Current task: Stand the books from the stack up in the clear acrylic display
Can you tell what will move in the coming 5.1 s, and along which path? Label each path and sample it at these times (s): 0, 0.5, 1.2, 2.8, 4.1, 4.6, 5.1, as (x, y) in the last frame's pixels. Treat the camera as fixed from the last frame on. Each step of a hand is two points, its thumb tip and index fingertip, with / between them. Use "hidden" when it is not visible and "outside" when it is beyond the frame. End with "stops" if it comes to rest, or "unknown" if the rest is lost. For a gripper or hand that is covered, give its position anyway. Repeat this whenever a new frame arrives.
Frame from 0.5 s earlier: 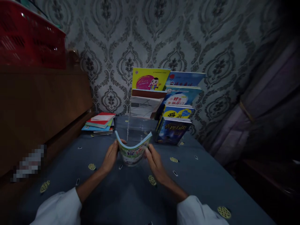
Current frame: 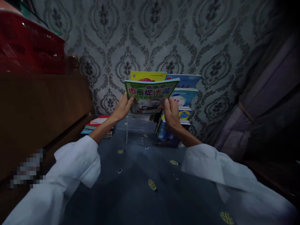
green picture book: (150, 97) (148, 98) (144, 97) (146, 105) stops
red picture book: (99, 121) (99, 121) (99, 121) (99, 121) (99, 124) (100, 135) (110, 169)
left hand: (134, 96)/(135, 92) (137, 96)/(136, 95) (132, 94)/(131, 96) (133, 105)/(133, 104) (99, 131)/(101, 130) (101, 150)/(103, 147) (118, 190)/(115, 187)
right hand: (166, 98)/(159, 99) (162, 102)/(154, 101) (155, 98)/(154, 103) (154, 110)/(156, 101) (127, 156)/(125, 147) (126, 160)/(122, 152) (121, 166)/(117, 160)

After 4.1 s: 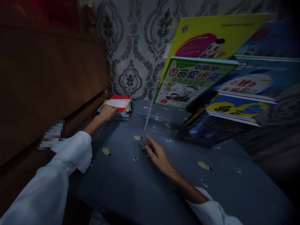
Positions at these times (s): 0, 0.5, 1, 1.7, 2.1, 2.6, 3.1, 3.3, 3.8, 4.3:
red picture book: (116, 104) (115, 117) (125, 158) (127, 157) (127, 157) (127, 158) (129, 163) (128, 164) (127, 165) (124, 166)
left hand: (116, 112)/(117, 110) (117, 132)/(118, 130) (132, 178)/(129, 174) (119, 142)/(121, 134) (121, 142)/(122, 133) (135, 146)/(138, 135) (136, 162)/(145, 156) (136, 170)/(146, 164) (134, 198)/(148, 192) (120, 152)/(124, 145)
right hand: (146, 146)/(144, 135) (143, 150)/(140, 140) (138, 155)/(133, 147) (127, 140)/(129, 132) (138, 143)/(137, 135) (142, 139)/(142, 129) (139, 141)/(138, 132) (139, 142)/(138, 134) (138, 144)/(135, 137) (140, 181)/(137, 162)

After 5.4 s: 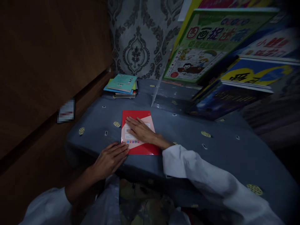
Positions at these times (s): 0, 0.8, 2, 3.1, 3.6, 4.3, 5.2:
red picture book: (139, 132) (139, 132) (143, 145) (141, 132) stops
left hand: (125, 157)/(131, 151) (123, 156)/(131, 151) (127, 163)/(136, 155) (126, 120)/(127, 117) (132, 118)/(133, 112) (132, 119)/(133, 112) (148, 173)/(153, 150)
right hand: (129, 130)/(125, 121) (132, 167)/(127, 148) (169, 168)/(161, 156) (155, 130)/(153, 126) (137, 120)/(134, 113) (151, 132)/(148, 122) (155, 155)/(151, 141)

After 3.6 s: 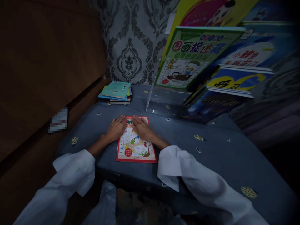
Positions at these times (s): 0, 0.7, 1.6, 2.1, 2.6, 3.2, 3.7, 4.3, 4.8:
left hand: (126, 125)/(127, 119) (127, 126)/(127, 119) (144, 183)/(148, 158) (126, 149)/(126, 134) (127, 131)/(126, 121) (127, 131)/(126, 120) (125, 130)/(124, 121) (122, 125)/(120, 121) (131, 132)/(135, 126)
right hand: (131, 127)/(129, 119) (145, 138)/(143, 128) (150, 163)/(146, 148) (150, 163)/(145, 148) (146, 140)/(143, 131) (147, 147)/(144, 134) (149, 163)/(146, 146) (150, 162)/(147, 146) (154, 153)/(154, 136)

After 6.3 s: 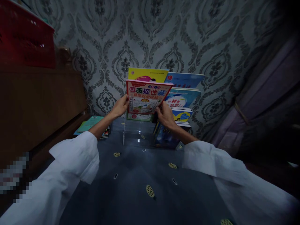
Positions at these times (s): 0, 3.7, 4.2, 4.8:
red picture book: (145, 98) (143, 103) stops
right hand: (156, 107)/(155, 105) (147, 116)/(146, 109) unknown

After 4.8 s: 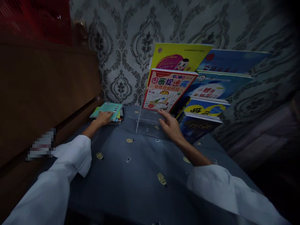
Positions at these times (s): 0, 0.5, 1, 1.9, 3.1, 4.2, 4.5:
teal book: (107, 111) (106, 112) (113, 147) (115, 151) (121, 161) stops
lime green book: (119, 114) (119, 114) (119, 114) (106, 114) (108, 112) stops
left hand: (110, 121)/(114, 113) (108, 119)/(110, 115) (122, 163)/(122, 153) (102, 120)/(106, 114) (114, 143)/(116, 138) (114, 146)/(117, 138) (119, 146)/(121, 137)
right hand: (159, 119)/(156, 111) (135, 143)/(132, 138) (130, 143)/(128, 137) (128, 155)/(126, 147) (127, 157)/(123, 148) (131, 145)/(129, 137) (133, 143)/(130, 137)

